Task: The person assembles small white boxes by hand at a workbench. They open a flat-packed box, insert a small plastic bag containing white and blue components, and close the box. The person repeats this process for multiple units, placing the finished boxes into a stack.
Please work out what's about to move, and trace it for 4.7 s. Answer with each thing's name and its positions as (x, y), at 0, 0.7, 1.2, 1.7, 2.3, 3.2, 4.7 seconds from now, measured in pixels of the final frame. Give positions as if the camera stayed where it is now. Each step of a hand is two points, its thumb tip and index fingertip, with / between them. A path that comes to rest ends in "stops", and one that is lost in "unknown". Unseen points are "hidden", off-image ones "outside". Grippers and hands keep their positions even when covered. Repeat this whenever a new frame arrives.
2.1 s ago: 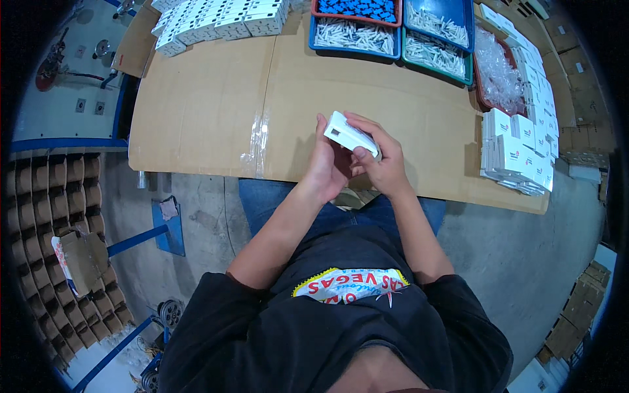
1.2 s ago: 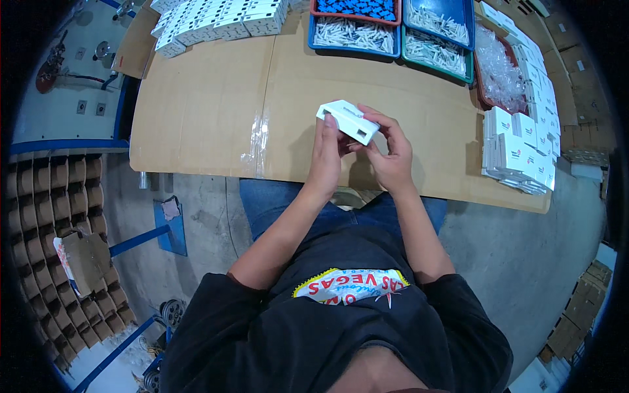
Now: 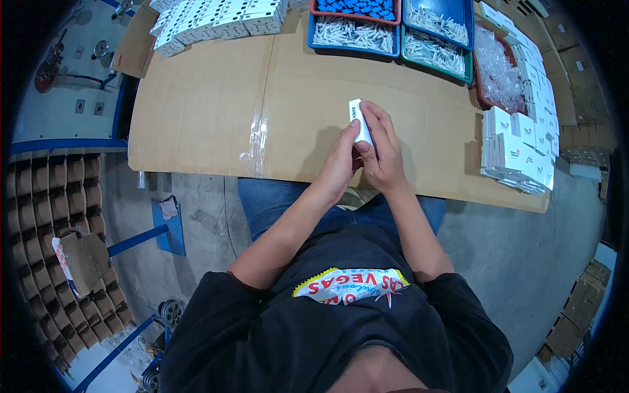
left hand: (352, 121)/(371, 129) (347, 124)/(366, 130) (360, 125)/(356, 112) (357, 122)/(353, 111) (366, 132)/(352, 111) (373, 160)/(353, 104) (362, 133)/(345, 108)
right hand: (356, 140)/(364, 106) (364, 135)/(358, 106) (363, 133)/(364, 102) (360, 138)/(359, 109) (370, 133)/(359, 111) (364, 128)/(353, 126) (367, 138)/(362, 116)

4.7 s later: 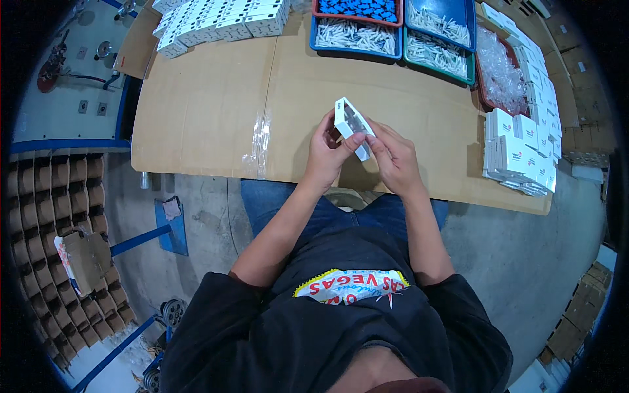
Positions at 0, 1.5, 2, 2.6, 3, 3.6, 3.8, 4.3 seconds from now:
small white cardboard box: (354, 127) (353, 129) (350, 130) (378, 142) (383, 150) (361, 137) (356, 133) (343, 127)
left hand: (364, 136)/(348, 110) (352, 122)/(348, 119) (358, 125)/(349, 115) (386, 181)/(368, 113) (389, 192)/(380, 120) (361, 141)/(355, 113) (350, 136)/(355, 106) (304, 112)/(349, 110)
right hand: (369, 141)/(364, 118) (373, 123)/(361, 119) (370, 131)/(356, 118) (385, 123)/(373, 110) (389, 130)/(374, 125) (378, 130)/(363, 142) (381, 131)/(366, 149) (373, 127)/(367, 137)

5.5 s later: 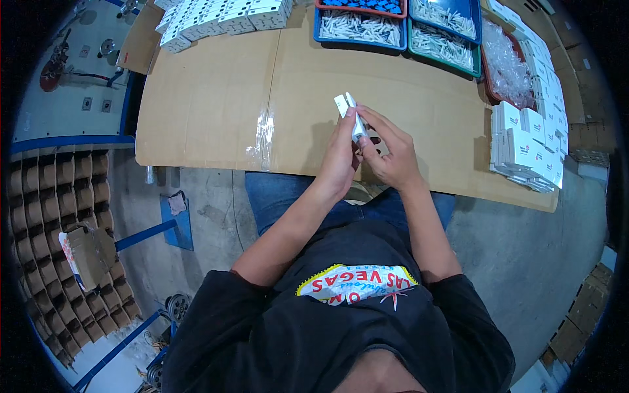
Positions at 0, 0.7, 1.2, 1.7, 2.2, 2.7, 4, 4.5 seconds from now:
small white cardboard box: (351, 117) (350, 119) (348, 122) (367, 123) (378, 123) (360, 119) (350, 119) (347, 112)
left hand: (348, 110)/(365, 114) (345, 113)/(363, 118) (344, 115)/(362, 121) (377, 139)/(349, 94) (377, 149)/(356, 91) (338, 106)/(366, 113) (339, 107)/(352, 101) (336, 104)/(352, 103)
right hand: (361, 141)/(362, 111) (361, 137)/(357, 110) (362, 137)/(355, 111) (390, 124)/(372, 107) (377, 129)/(379, 102) (358, 142)/(362, 110) (374, 136)/(364, 110) (363, 142)/(363, 114)

